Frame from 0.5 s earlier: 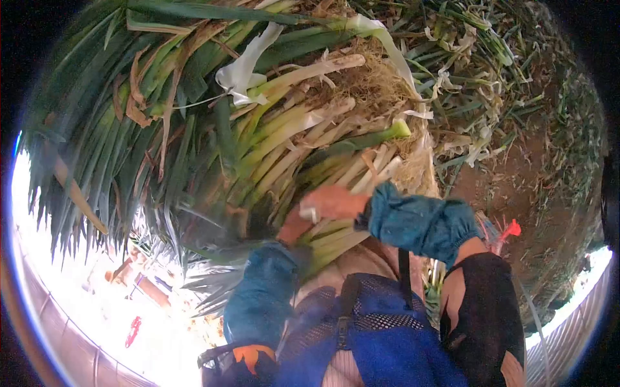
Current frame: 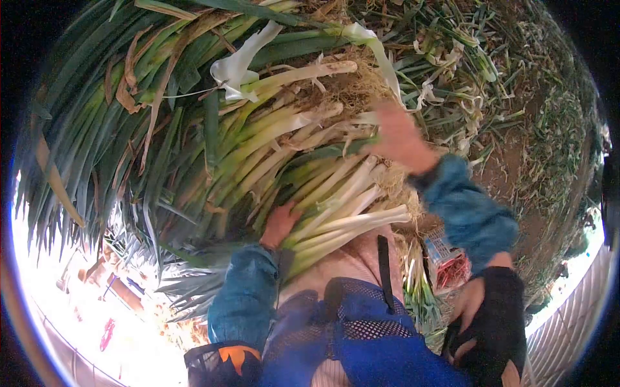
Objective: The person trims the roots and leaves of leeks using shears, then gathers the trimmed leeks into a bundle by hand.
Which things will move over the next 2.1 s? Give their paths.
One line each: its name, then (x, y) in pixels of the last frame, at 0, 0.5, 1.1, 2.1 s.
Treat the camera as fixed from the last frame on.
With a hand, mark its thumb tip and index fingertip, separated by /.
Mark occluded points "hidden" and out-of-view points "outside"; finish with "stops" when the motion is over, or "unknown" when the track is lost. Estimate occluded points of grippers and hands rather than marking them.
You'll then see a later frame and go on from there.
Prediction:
loose green leek leaf with pale sheath: (339, 150) (468, 76) hidden hidden
right hand: (368, 141)/(376, 108) (530, 93)/(537, 77) (328, 211)/(334, 205) (338, 185)/(338, 170)

